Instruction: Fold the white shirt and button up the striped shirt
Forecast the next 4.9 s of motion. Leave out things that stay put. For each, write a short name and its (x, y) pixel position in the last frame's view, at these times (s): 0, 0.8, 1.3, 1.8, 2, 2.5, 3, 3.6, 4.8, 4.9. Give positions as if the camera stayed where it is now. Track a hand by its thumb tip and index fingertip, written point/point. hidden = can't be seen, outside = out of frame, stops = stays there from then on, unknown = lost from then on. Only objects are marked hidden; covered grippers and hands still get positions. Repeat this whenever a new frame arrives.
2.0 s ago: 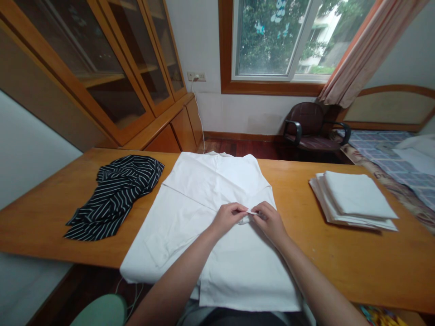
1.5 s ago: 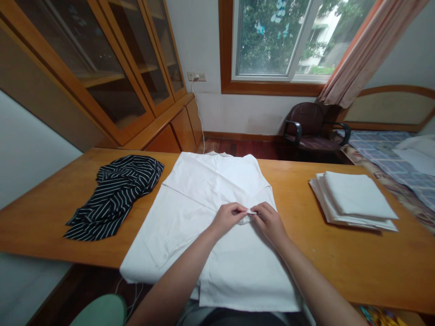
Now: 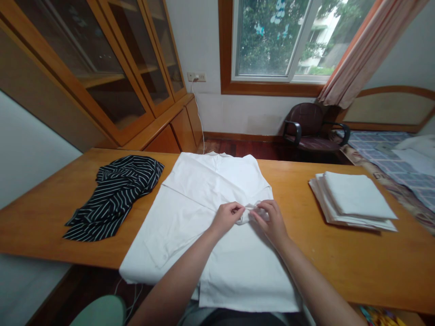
white shirt: (216, 211) (217, 211) (217, 211) (217, 214) (217, 214) (218, 216) (218, 219) (218, 222) (225, 236) (226, 237)
left hand: (244, 209)/(245, 212) (245, 210)/(245, 214) (252, 220)/(251, 210) (253, 231)/(260, 225) (252, 232)/(255, 230) (187, 209)/(184, 197) (174, 223)/(171, 215) (168, 228)/(167, 213) (217, 217)/(217, 202) (218, 220)/(219, 205)
right hand: (254, 212)/(255, 207) (256, 214)/(252, 209) (263, 211)/(262, 207) (264, 205)/(263, 202) (259, 211)/(262, 202) (265, 215)/(264, 209) (268, 211)/(264, 205) (268, 226)/(266, 214) (250, 215)/(250, 201) (252, 217)/(252, 204)

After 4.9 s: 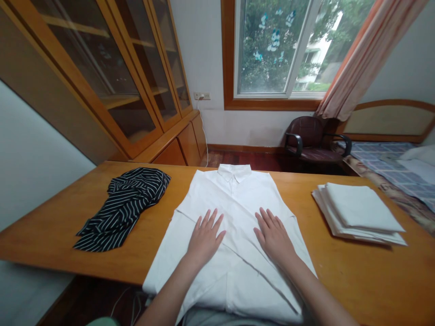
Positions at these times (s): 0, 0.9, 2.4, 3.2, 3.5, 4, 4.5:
left hand: (223, 231)/(223, 216) (219, 204)/(213, 192) (210, 191)/(208, 182) (211, 189)/(207, 181) (211, 186)/(206, 179) (228, 187)/(226, 178) (225, 185)/(221, 176)
right hand: (257, 229)/(256, 215) (256, 203)/(263, 193) (260, 194)/(266, 186) (259, 186)/(265, 178) (263, 187)/(269, 179) unknown

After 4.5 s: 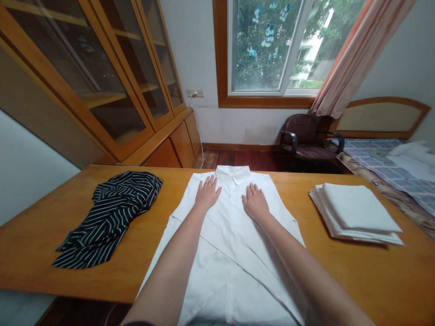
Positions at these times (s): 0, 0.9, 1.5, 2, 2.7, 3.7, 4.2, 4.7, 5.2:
white shirt: (229, 254) (229, 255) (230, 254) (230, 256) (231, 257) (231, 257) (230, 257) (230, 247) (232, 234)
left hand: (220, 188)/(217, 178) (218, 187)/(217, 179) (196, 207)/(197, 196) (215, 210)/(215, 197) (211, 213)/(209, 201) (195, 220)/(191, 206) (211, 245)/(215, 228) (213, 233)/(216, 216) (214, 217)/(216, 203)
right hand: (245, 196)/(249, 186) (251, 202)/(253, 191) (262, 203)/(263, 193) (224, 225)/(226, 209) (267, 217)/(267, 206) (274, 228)/(276, 213) (257, 237)/(256, 222) (253, 226)/(254, 211) (266, 206)/(266, 195)

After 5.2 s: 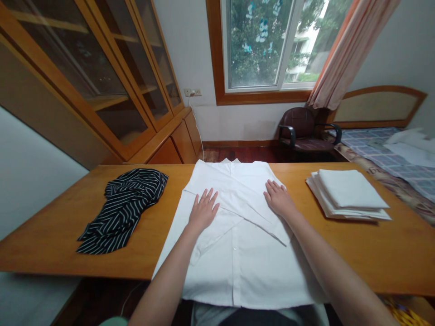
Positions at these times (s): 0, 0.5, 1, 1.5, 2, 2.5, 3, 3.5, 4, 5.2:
left hand: (218, 205)/(218, 193) (219, 206)/(219, 194) (210, 206)/(209, 194) (213, 212)/(215, 199) (237, 226)/(239, 210) (217, 219)/(215, 204) (199, 214)/(193, 202) (198, 215)/(193, 202) unknown
right hand: (265, 193)/(265, 184) (235, 212)/(232, 200) (257, 211)/(256, 197) (262, 205)/(258, 195) (265, 201)/(262, 192) (237, 226)/(236, 209) (256, 226)/(253, 209) (272, 214)/(270, 203) (260, 199)/(264, 189) (240, 227)/(241, 209)

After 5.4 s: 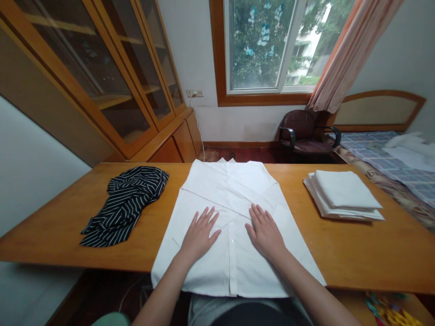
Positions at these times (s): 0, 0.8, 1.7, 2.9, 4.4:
white shirt: (232, 219) (238, 217) (240, 215) stops
left hand: (219, 231)/(220, 214) (231, 238)/(227, 220) (218, 207)/(214, 195) (220, 221)/(216, 218) (218, 206)/(218, 195)
right hand: (248, 225)/(249, 209) (268, 216)/(264, 203) (274, 206)/(268, 196) (251, 203)/(250, 191) (253, 211)/(254, 198)

